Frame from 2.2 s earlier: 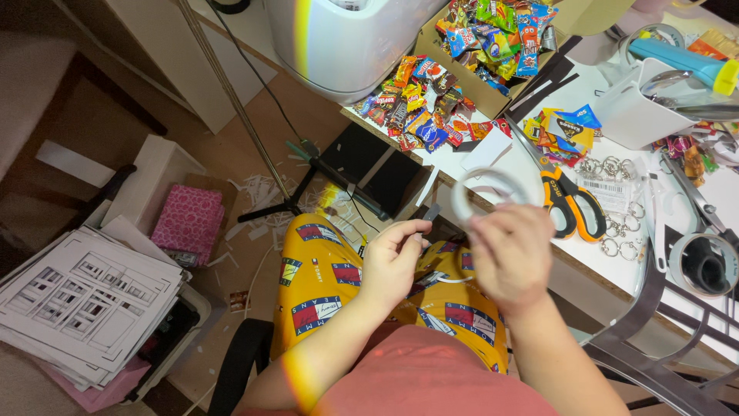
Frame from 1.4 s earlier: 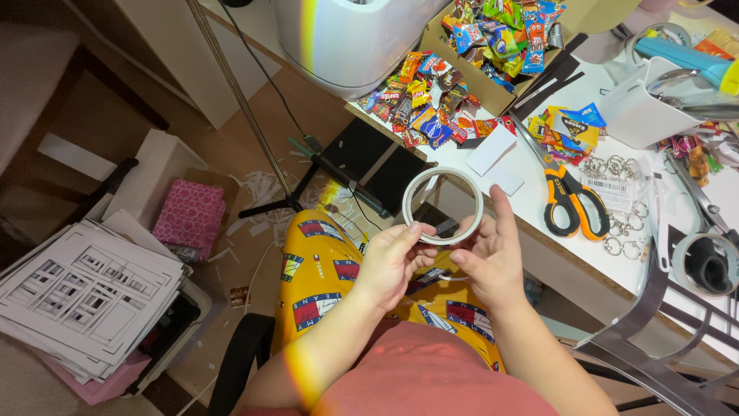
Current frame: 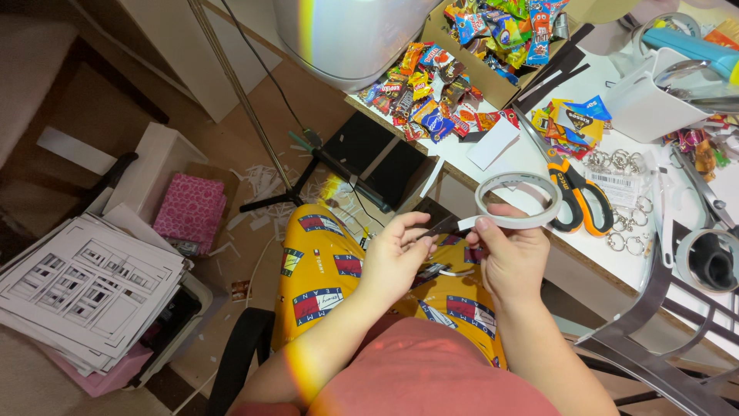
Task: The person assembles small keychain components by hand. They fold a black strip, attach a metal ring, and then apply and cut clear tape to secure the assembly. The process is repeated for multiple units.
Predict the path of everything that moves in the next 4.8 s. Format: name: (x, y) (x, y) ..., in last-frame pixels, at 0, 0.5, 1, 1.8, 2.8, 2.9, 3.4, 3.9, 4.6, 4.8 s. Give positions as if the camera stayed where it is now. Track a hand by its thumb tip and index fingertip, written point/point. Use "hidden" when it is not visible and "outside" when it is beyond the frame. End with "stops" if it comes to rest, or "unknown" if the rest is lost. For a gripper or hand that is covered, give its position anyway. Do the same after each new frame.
white tape roll: (517, 200) (483, 206) (479, 207) (478, 212) (506, 202) (506, 202) (504, 201) (494, 196) (468, 199) (469, 211)
small folded black strip: (440, 226) (433, 239) (431, 239) (430, 237) (437, 233) (437, 233) (437, 232) (444, 235) (435, 239) (432, 239)
left hand: (427, 241)/(428, 217) (426, 248)/(438, 224) (427, 248)/(439, 221) (428, 243)/(427, 210) (428, 242)/(428, 209) (427, 242)/(427, 209) (427, 241)/(427, 209) (443, 239)/(450, 245) (436, 248)/(440, 242) (433, 242)/(442, 235)
right hand: (478, 220)/(488, 209) (445, 240)/(452, 226) (443, 238)/(447, 225) (439, 240)/(444, 228) (458, 222)/(466, 209) (459, 222)/(467, 210) (458, 222)/(464, 211) (458, 229)/(464, 216) (445, 234)/(444, 221) (448, 234)/(447, 220)

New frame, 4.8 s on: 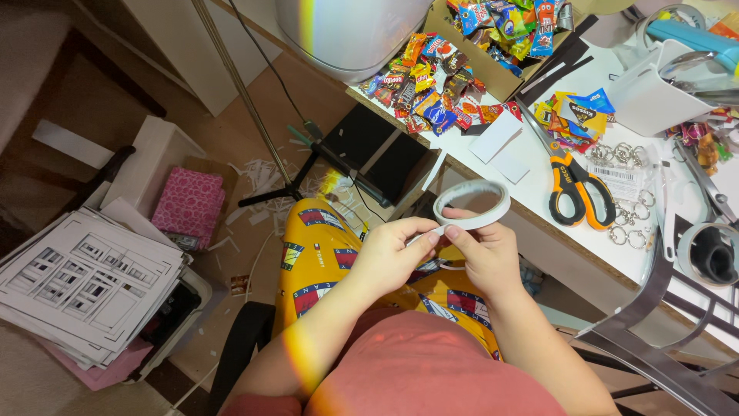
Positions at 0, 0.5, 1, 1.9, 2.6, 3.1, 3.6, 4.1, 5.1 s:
white tape roll: (471, 205) (474, 213) (500, 221) (510, 226) (499, 225) (480, 220) (517, 233) (583, 198) (598, 154)
small folded black strip: (434, 232) (440, 233) (446, 234) (453, 239) (463, 250) (459, 241) (465, 221) (483, 218) hidden
left hand: (435, 235)/(444, 228) (427, 230)/(438, 230) (440, 229)/(448, 229) (443, 233)/(450, 233) (445, 245)/(456, 249) (440, 242)/(450, 244) (434, 248)/(444, 221) (427, 244)/(430, 208) (429, 252)/(442, 245)
right hand: (450, 228)/(449, 214) (430, 242)/(428, 227) (458, 248)/(460, 225) (474, 257)/(470, 229) (494, 255)/(471, 228) (502, 235)/(470, 220) (469, 245)/(475, 227) (504, 204)/(524, 200) (532, 149)/(541, 138)

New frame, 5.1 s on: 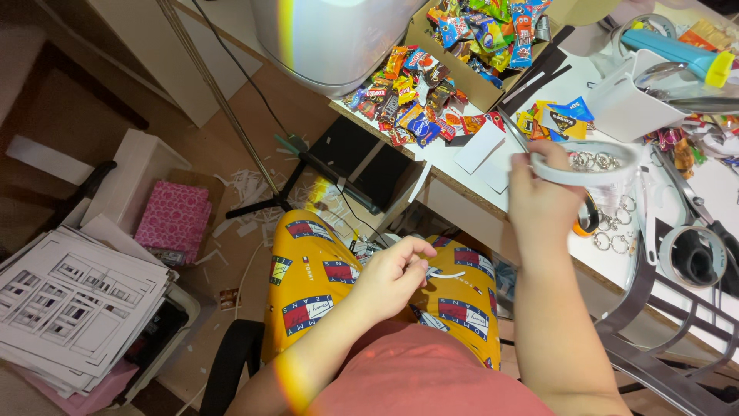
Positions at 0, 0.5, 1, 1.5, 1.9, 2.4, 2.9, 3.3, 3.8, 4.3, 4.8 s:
white tape roll: (583, 163) (546, 138) (558, 166) (476, 217) (483, 213) (495, 221) (490, 225) (492, 227) (495, 231) (499, 238) (500, 243)
white rectangular paper card: (479, 147) (482, 136) (481, 163) (394, 223) (400, 228) (400, 219) (410, 226) stops
left hand: (421, 265)/(434, 257) (419, 264)/(429, 258) (418, 249)/(422, 238) (399, 234)/(405, 230) (404, 237)/(410, 236) (403, 239)/(408, 223) (410, 247)/(410, 221) (411, 251)/(412, 222) (411, 251)/(413, 223) (413, 253)/(414, 226) (422, 256)/(414, 224)
right hand: (519, 158)/(528, 148) (469, 147)/(506, 131) (484, 176)/(505, 155) (475, 229)/(446, 213) (437, 234)/(443, 215) (438, 246)/(453, 228) (430, 254)/(444, 240) (430, 255)/(444, 242) (425, 256)/(440, 246) (428, 254)/(441, 250) (432, 251)/(445, 252)

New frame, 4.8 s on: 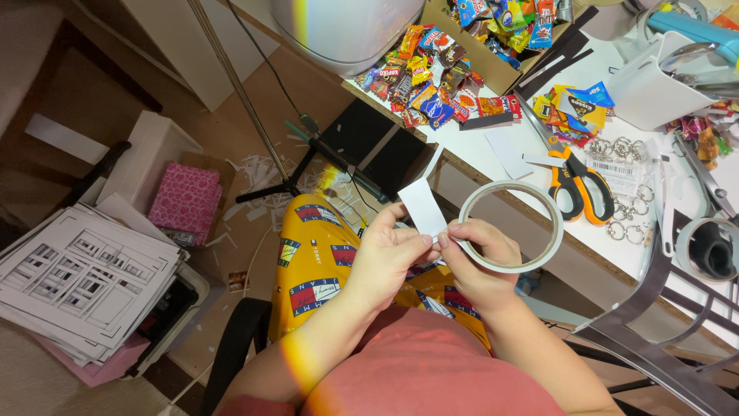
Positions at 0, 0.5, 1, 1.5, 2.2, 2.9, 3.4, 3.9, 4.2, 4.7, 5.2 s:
white tape roll: (510, 226) (508, 243) (507, 242) (501, 242) (463, 252) (421, 238) (442, 278) (439, 283) (432, 274) (415, 260) (409, 258)
small folded black strip: (544, 161) (544, 161) (544, 161) (544, 161) (544, 161) (544, 161) (544, 161) (541, 168) (531, 179) stops
white rectangular paper card: (423, 209) (420, 203) (419, 205) (419, 199) (392, 206) (358, 192) (417, 195) (413, 200) (399, 198) (374, 184) (374, 180)
orange and black scissors: (567, 166) (567, 166) (567, 166) (567, 166) (567, 166) (567, 166) (565, 170) (572, 171) (573, 175) (487, 254) (483, 263)
left hand: (429, 240)/(422, 207) (431, 228)/(412, 197) (435, 228)/(414, 197) (430, 223)/(422, 210) (414, 213)/(411, 206) (378, 195)/(380, 193) (431, 211)/(433, 209) (428, 216)/(428, 213) (417, 209)/(417, 206) (393, 198)/(390, 196) (391, 194)/(385, 191)
right hand: (440, 234)/(453, 235) (439, 231)/(453, 225) (443, 225)/(452, 220) (439, 230)/(445, 221) (431, 235)/(421, 219) (418, 278)/(394, 241) (567, 197)/(571, 172) (577, 197)/(589, 165) (578, 215)/(596, 171) (508, 298)/(471, 242) (517, 295)/(472, 256)

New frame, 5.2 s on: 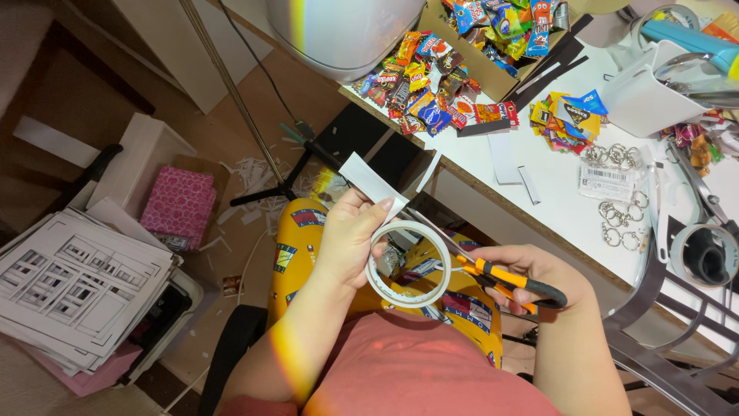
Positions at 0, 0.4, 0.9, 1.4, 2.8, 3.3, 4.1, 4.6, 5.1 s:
white tape roll: (409, 263) (410, 264) (411, 265) (413, 265) (437, 292) (430, 300) (420, 257) (432, 255) (444, 215)
white rectangular paper card: (373, 185) (374, 188) (373, 191) (374, 187) (429, 212) (432, 220) (379, 198) (387, 204) (385, 210)
orange and black scissors: (483, 268) (480, 264) (479, 264) (479, 264) (563, 178) stops
left hand: (390, 199)/(384, 196) (392, 202)/(387, 200) (395, 204)/(389, 201) (398, 204)/(389, 201) (440, 236)/(426, 220) (439, 245)/(428, 224) (391, 213)/(387, 212) (403, 218)/(399, 216) (406, 221)/(404, 218)
right hand: (516, 300)/(471, 260) (515, 295)/(467, 253) (514, 289)/(467, 254) (509, 290)/(469, 256) (453, 236)/(447, 241) (449, 247)/(445, 252) (426, 261)/(423, 240) (415, 263)/(396, 248) (439, 255)/(427, 244)

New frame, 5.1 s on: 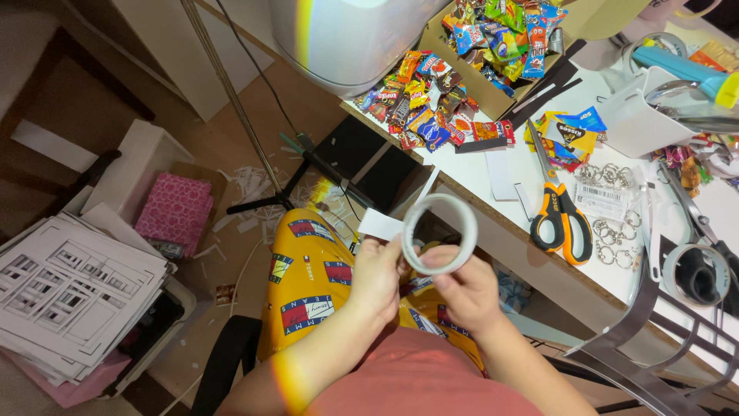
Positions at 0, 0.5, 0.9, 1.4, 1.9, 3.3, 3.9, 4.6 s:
white tape roll: (439, 233) (457, 236) (474, 233) (494, 227) (492, 230) (498, 237) (500, 242) (386, 250)
white rectangular paper card: (381, 226) (389, 226) (384, 225) (427, 246) (435, 260) (433, 256) (435, 260) (419, 239)
left hand: (401, 238)/(400, 235) (409, 235)/(403, 216) (399, 239)/(396, 223) (423, 251)/(425, 265) (423, 257)/(426, 243) (427, 246)/(433, 240) (431, 248)/(436, 243) (419, 239)/(419, 230)
right hand: (434, 274)/(422, 262) (442, 266)/(437, 257) (435, 247)/(440, 233) (445, 247)/(459, 236) (443, 244)/(458, 232) (439, 247)/(453, 237) (440, 249)/(453, 241) (425, 259)/(410, 245)

